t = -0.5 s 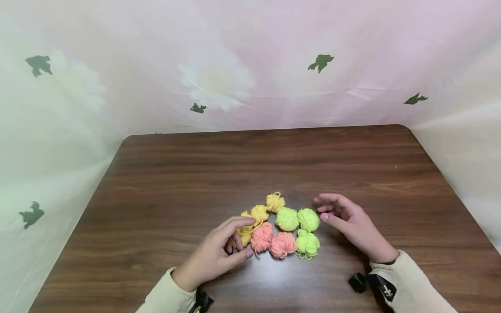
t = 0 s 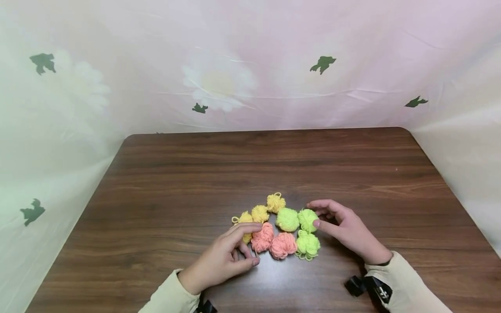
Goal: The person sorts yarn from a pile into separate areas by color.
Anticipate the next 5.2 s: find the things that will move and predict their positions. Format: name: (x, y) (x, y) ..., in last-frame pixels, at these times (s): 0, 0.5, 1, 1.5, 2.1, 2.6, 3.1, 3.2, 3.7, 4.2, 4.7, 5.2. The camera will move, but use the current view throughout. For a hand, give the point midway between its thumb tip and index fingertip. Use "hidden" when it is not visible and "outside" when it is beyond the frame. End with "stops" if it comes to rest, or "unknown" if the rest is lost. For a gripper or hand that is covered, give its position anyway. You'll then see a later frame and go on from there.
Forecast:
lime green yarn ball: (308, 220) (309, 219) (309, 220) (310, 219) (311, 221) (312, 219) (315, 216) (315, 215) (320, 211) (326, 202) (331, 197) (348, 188)
pink yarn ball: (263, 237) (263, 237) (262, 235) (264, 243) (265, 246) stops
right hand: (316, 215) (313, 219) (311, 220) (311, 221) (312, 222) (316, 220) (318, 218) (320, 217) (324, 213) (332, 206) (338, 201) (355, 192)

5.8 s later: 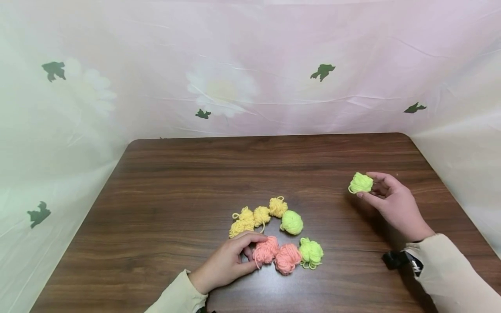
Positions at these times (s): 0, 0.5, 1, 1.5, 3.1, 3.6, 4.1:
lime green yarn ball: (361, 183) (372, 179) (381, 172) (381, 175) (383, 186) stops
right hand: (369, 186) (380, 180) (387, 175) (388, 177) (390, 178) (374, 187) (358, 198)

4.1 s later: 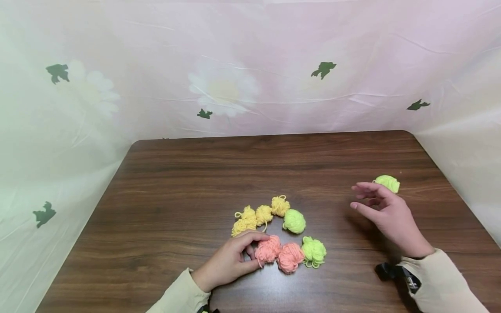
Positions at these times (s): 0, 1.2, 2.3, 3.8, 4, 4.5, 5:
lime green yarn ball: (314, 251) (314, 251) (314, 251) (317, 244) (319, 239) (327, 228) (345, 211)
right hand: (360, 196) (336, 213) (322, 238) (319, 248) (322, 243) (331, 230) (350, 213)

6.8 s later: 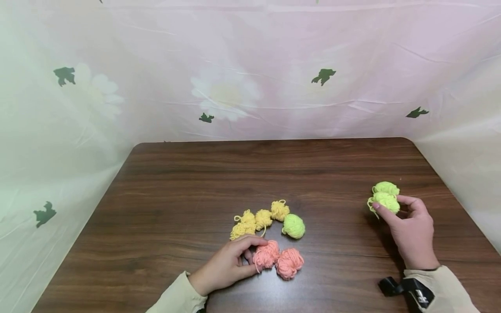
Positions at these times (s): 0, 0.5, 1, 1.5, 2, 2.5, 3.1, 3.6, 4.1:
lime green yarn ball: (384, 203) (383, 204) (384, 207) (383, 211) (364, 209) (355, 209) stops
right hand: (391, 204) (389, 205) (392, 205) (397, 201) (373, 207) (355, 218) (324, 233) (304, 230) (295, 228)

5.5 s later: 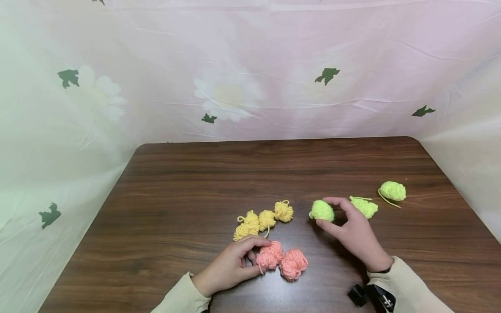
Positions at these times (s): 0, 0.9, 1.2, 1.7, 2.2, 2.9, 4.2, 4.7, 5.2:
lime green yarn ball: (364, 208) (376, 198) (382, 192) (381, 188) (379, 188) (389, 194) stops
round lime green yarn ball: (322, 211) (344, 205) (352, 202) (366, 202) (379, 199) (396, 196) (418, 192) (412, 194) (412, 194)
right hand: (326, 213) (349, 205) (357, 202) (373, 201) (387, 199) (401, 195) (427, 190) (431, 193) (421, 194)

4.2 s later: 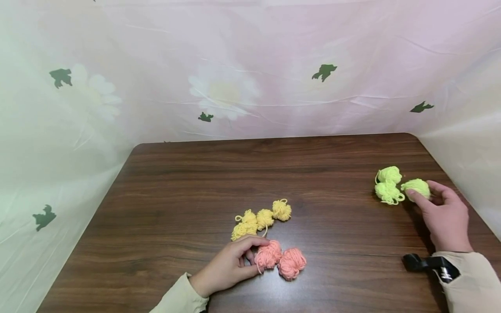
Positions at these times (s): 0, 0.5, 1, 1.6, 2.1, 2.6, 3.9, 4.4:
right hand: (426, 187) (429, 190) (420, 192) (376, 203) (359, 211) (339, 222) (305, 249) (293, 261)

